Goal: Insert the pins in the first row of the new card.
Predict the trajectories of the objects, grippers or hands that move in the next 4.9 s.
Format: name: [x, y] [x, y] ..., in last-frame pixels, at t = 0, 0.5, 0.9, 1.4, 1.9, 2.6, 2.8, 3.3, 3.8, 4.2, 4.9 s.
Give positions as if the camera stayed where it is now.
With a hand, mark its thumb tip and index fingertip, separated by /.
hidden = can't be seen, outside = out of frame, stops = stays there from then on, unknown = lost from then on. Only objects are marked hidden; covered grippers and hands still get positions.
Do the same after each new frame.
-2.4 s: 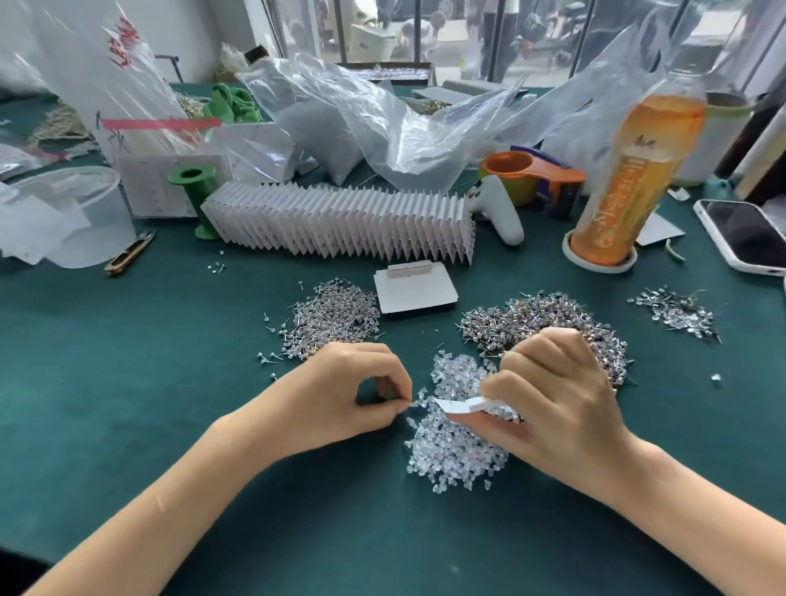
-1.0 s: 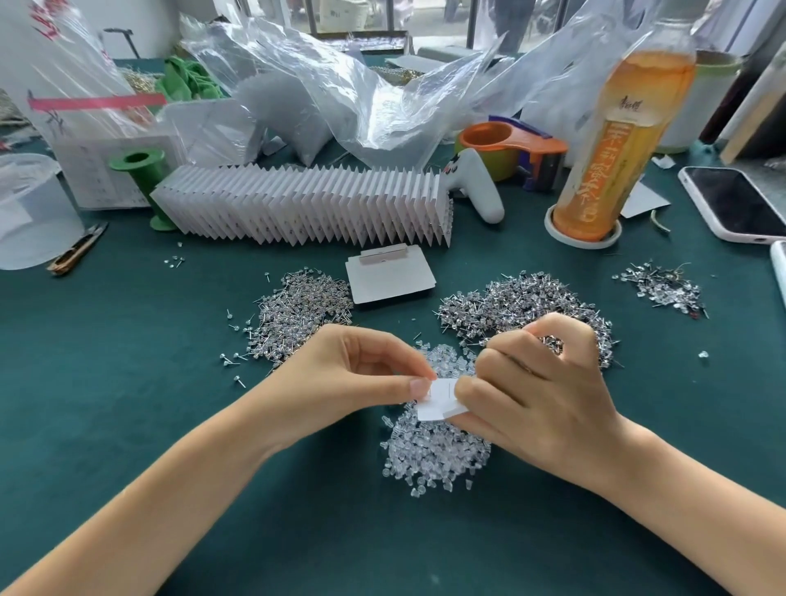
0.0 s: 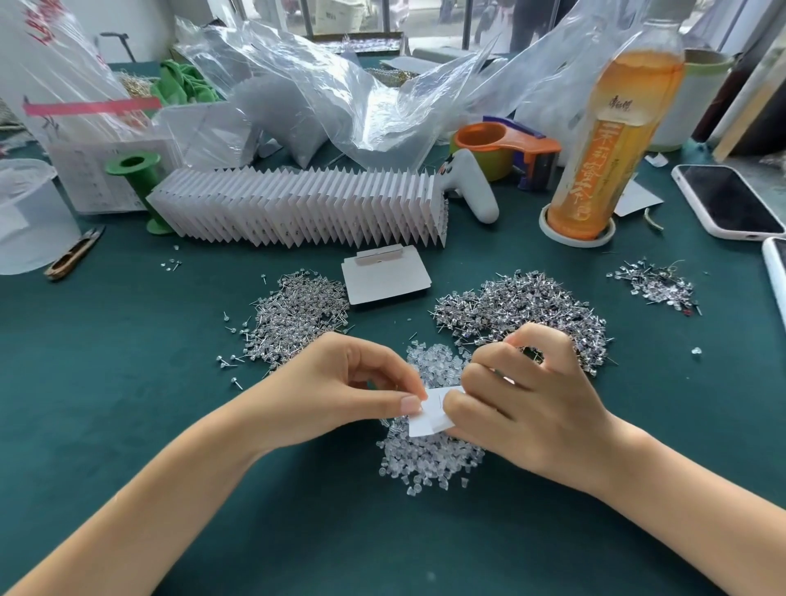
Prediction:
white earring card: [435, 412] [432, 416] [432, 408] [434, 408] [431, 414] [433, 412] [437, 406] [441, 391] [443, 392] [443, 395] [428, 416]
left hand: [422, 409]/[427, 404] [422, 416]/[425, 409] [426, 396]/[429, 392] [427, 396]/[432, 395] [427, 404]/[430, 404] [427, 405]/[425, 407] [433, 399]/[427, 401] [378, 420]/[386, 413] [379, 415]/[382, 414] [373, 409]/[387, 409] [430, 391]/[446, 378]
right hand: [445, 376]/[474, 394] [445, 387]/[470, 399] [439, 377]/[467, 385] [432, 382]/[471, 386] [443, 384]/[469, 390] [447, 378]/[470, 392] [439, 370]/[476, 386] [434, 363]/[480, 370] [431, 369]/[479, 373] [435, 372]/[478, 375] [441, 382]/[466, 393]

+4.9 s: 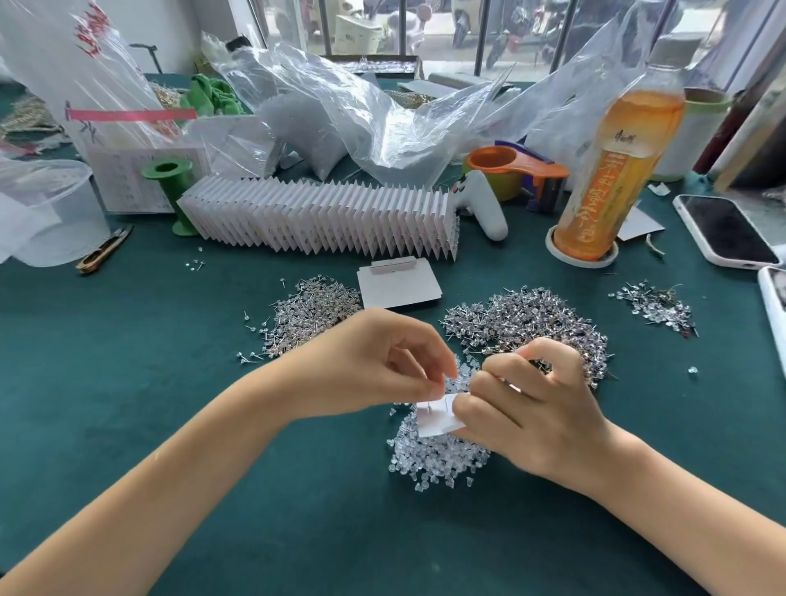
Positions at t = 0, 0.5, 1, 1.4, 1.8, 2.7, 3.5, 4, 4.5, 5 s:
white earring card: [438, 417] [436, 424] [437, 420] [438, 422] [439, 417] [440, 428] [440, 430] [439, 428] [481, 347] [412, 305]
left hand: [441, 393]/[457, 381] [447, 400]/[466, 391] [446, 398]/[464, 390] [440, 399]/[466, 398] [443, 393]/[461, 378] [447, 404]/[460, 394] [448, 415]/[455, 401] [444, 408]/[459, 398] [443, 369]/[452, 361] [392, 341]/[369, 245]
right hand: [451, 387]/[476, 396] [448, 388]/[472, 398] [447, 386]/[471, 392] [456, 382]/[476, 399] [444, 383]/[476, 394] [464, 387]/[479, 404] [467, 389]/[478, 407] [466, 382]/[479, 403] [450, 337]/[486, 329] [431, 308]/[429, 293]

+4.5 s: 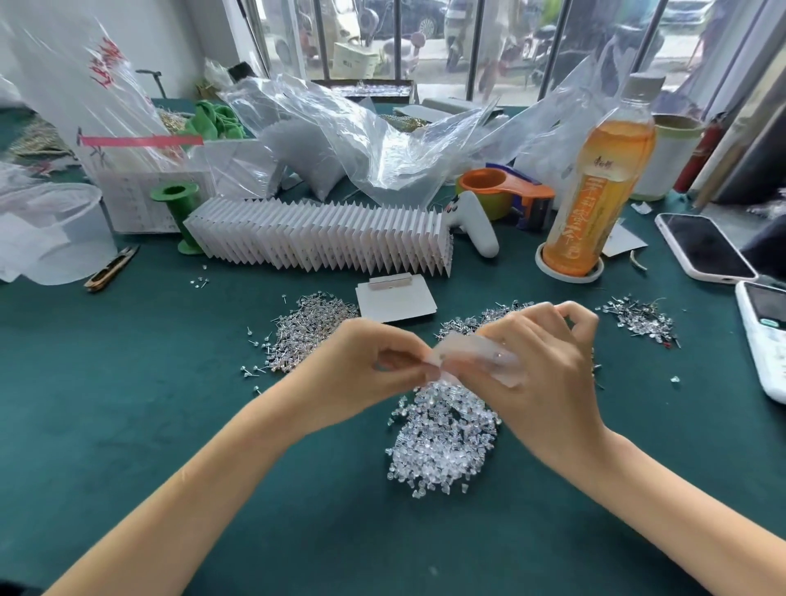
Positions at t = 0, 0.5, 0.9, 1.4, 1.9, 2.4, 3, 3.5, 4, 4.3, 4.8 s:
white earring card: [473, 358] [408, 319] [338, 318] [317, 320] [330, 337] [340, 353] [337, 350] [320, 323] [321, 325] [338, 341] [345, 346]
silver stud pin: hidden hidden hidden hidden [354, 326] [348, 345] [340, 348] [313, 323] [313, 324] [331, 340] [339, 345]
silver stud pin: hidden hidden hidden hidden hidden hidden hidden hidden [332, 389] [354, 319] [351, 337]
left hand: [438, 379]/[446, 372] [389, 353]/[367, 263] [337, 356]/[318, 258] [322, 355]/[291, 259] [334, 372]/[311, 269] [346, 385]/[331, 282] [348, 381]/[328, 278] [327, 351]/[293, 261] [328, 353]/[294, 263] [339, 374]/[316, 272] [343, 379]/[323, 277]
right hand: [443, 348]/[477, 341] [426, 321]/[423, 308] [375, 302]/[379, 308] [340, 376]/[341, 367] [362, 333]/[355, 330] [360, 351]/[354, 349] [354, 349]/[342, 339] [343, 391]/[339, 382] [335, 389]/[337, 387] [354, 318]/[356, 324] [347, 329]/[351, 333]

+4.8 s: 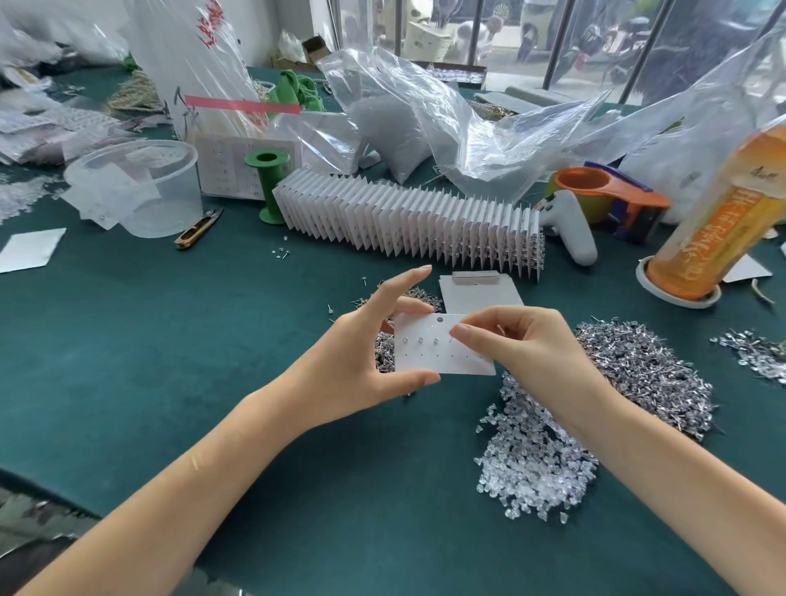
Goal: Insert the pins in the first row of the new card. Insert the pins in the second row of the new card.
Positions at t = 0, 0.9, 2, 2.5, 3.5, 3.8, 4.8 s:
white earring card: [442, 344] [445, 333] [528, 299] [568, 373] [494, 428] [492, 432] [499, 433]
left hand: [436, 378]/[427, 268] [438, 369]/[421, 257] [443, 337]/[441, 305] [483, 425]/[479, 418] [517, 389]/[531, 383] [511, 409]/[521, 396] [511, 413]/[522, 399]
right hand: [447, 327]/[450, 331] [471, 304]/[464, 319] [526, 302]/[525, 283] [558, 375]/[564, 367] [535, 402]/[520, 416] [522, 405]/[516, 414] [529, 415]/[509, 412]

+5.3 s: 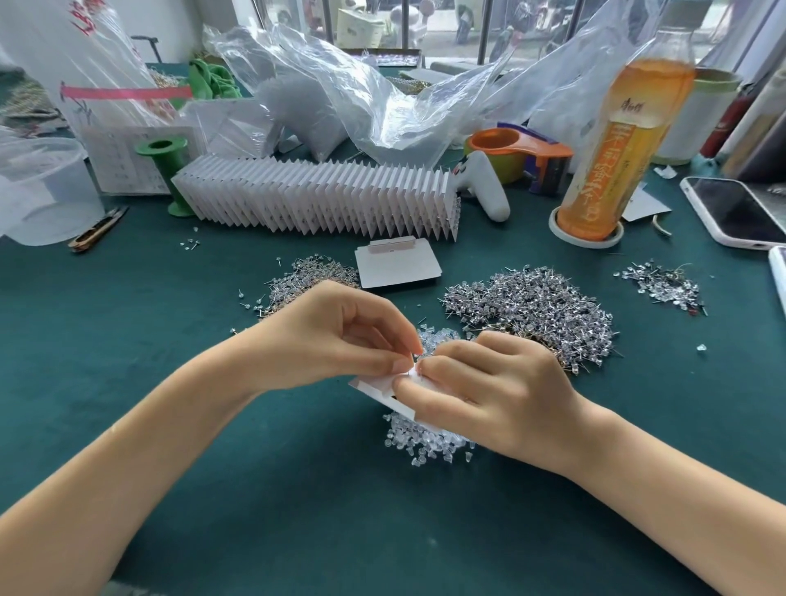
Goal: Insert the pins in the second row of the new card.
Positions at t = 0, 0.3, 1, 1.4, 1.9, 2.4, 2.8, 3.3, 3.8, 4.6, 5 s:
white earring card: [386, 393] [385, 395] [392, 392] [468, 295] [462, 300] [415, 350] [384, 396] [382, 402] [382, 406] [381, 402] [382, 409]
left hand: [411, 369]/[422, 355] [408, 379]/[420, 364] [410, 373]/[422, 359] [398, 353]/[394, 352] [391, 421]/[393, 410] [372, 339]/[377, 333] [416, 364]/[426, 355] [412, 377]/[428, 357] [411, 380]/[432, 360] [413, 375]/[433, 353] [415, 385]/[435, 366]
right hand: [408, 373]/[406, 375] [406, 373]/[402, 376] [408, 368]/[402, 372] [471, 297]/[477, 289] [461, 299]/[468, 287] [434, 338]/[427, 334] [410, 372]/[401, 377] [407, 375]/[394, 377] [415, 369]/[398, 380] [415, 369]/[391, 376] [412, 370]/[398, 384]

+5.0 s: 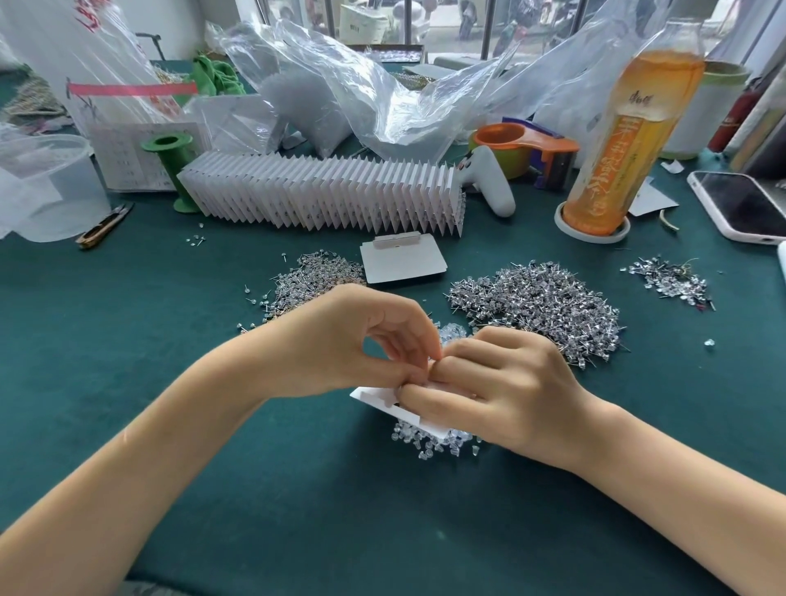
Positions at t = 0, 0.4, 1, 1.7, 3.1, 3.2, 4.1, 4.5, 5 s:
white earring card: [388, 403] [387, 409] [437, 298] [292, 271] [328, 308] [328, 308] [307, 289] [317, 296] [327, 305]
silver stud pin: hidden hidden hidden [282, 272] [322, 308] [322, 308] [297, 289] [307, 297] [318, 304]
silver stud pin: hidden hidden hidden [297, 268] [337, 304] [337, 305] [313, 284] [322, 293] [333, 301]
silver stud pin: hidden hidden hidden hidden [355, 301] [355, 301] [326, 280] [336, 289] [347, 298]
silver stud pin: hidden hidden hidden hidden hidden hidden [314, 353] [361, 276] [364, 293]
left hand: [421, 379]/[442, 359] [418, 388]/[432, 355] [444, 336]/[444, 249] [309, 310]/[279, 218] [338, 342]/[326, 246] [337, 340]/[326, 246] [317, 323]/[297, 234] [327, 330]/[309, 238] [335, 338]/[321, 246]
right hand: [418, 364]/[405, 378] [415, 368]/[409, 381] [441, 287]/[433, 285] [321, 337]/[335, 335] [365, 296]/[356, 293] [365, 298]/[358, 297] [311, 344]/[309, 342] [375, 276]/[365, 280] [379, 292]/[370, 293]

